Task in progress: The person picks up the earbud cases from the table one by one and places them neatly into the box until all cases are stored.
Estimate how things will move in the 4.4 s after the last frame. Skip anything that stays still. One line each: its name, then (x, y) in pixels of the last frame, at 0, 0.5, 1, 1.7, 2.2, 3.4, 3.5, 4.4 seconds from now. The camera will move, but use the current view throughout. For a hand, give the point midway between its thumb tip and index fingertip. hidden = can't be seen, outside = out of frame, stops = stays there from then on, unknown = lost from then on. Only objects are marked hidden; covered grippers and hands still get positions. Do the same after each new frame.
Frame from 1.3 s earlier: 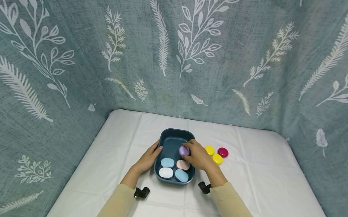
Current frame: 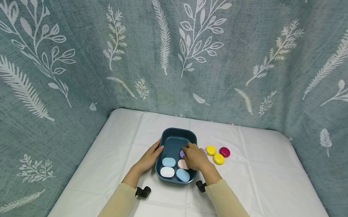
round yellow earbud case: (219, 159) (219, 159) (219, 159) (219, 159) (217, 159) (194, 148) (191, 148) (174, 152)
right hand: (186, 150) (185, 150) (191, 146) (212, 150) (218, 157) (195, 147) (191, 147) (176, 150)

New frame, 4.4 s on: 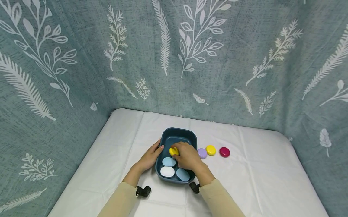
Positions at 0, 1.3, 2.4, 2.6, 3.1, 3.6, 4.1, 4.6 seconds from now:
right hand: (176, 149) (175, 150) (188, 145) (193, 144) (202, 144) (203, 150) (202, 150) (203, 144)

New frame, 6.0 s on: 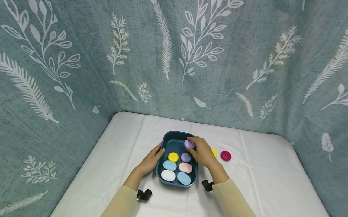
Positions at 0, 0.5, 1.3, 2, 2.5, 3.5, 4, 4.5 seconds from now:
round yellow earbud case: (214, 153) (214, 153) (214, 153) (214, 153) (214, 153) (211, 152) (210, 152) (207, 148)
right hand: (191, 142) (188, 144) (188, 145) (188, 144) (193, 139) (212, 148) (211, 150) (207, 145)

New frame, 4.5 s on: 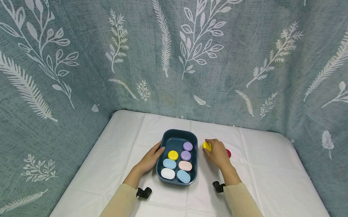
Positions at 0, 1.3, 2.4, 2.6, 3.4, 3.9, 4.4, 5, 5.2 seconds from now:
round yellow earbud case: (207, 146) (185, 146) (179, 147) stops
right hand: (207, 143) (185, 143) (180, 145) (180, 145) (183, 145) (194, 141) (211, 144) (223, 150) (224, 150)

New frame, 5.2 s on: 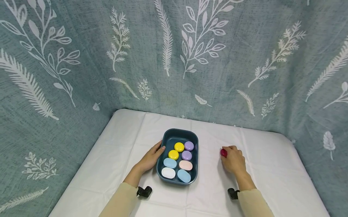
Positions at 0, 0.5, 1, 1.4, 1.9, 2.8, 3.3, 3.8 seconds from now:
round crimson earbud case: (224, 153) (222, 152) (215, 145) (204, 139) (190, 136) (172, 139) (168, 143) (169, 145)
right hand: (224, 149) (222, 149) (215, 142) (204, 137) (192, 135) (175, 137) (172, 140) (172, 141)

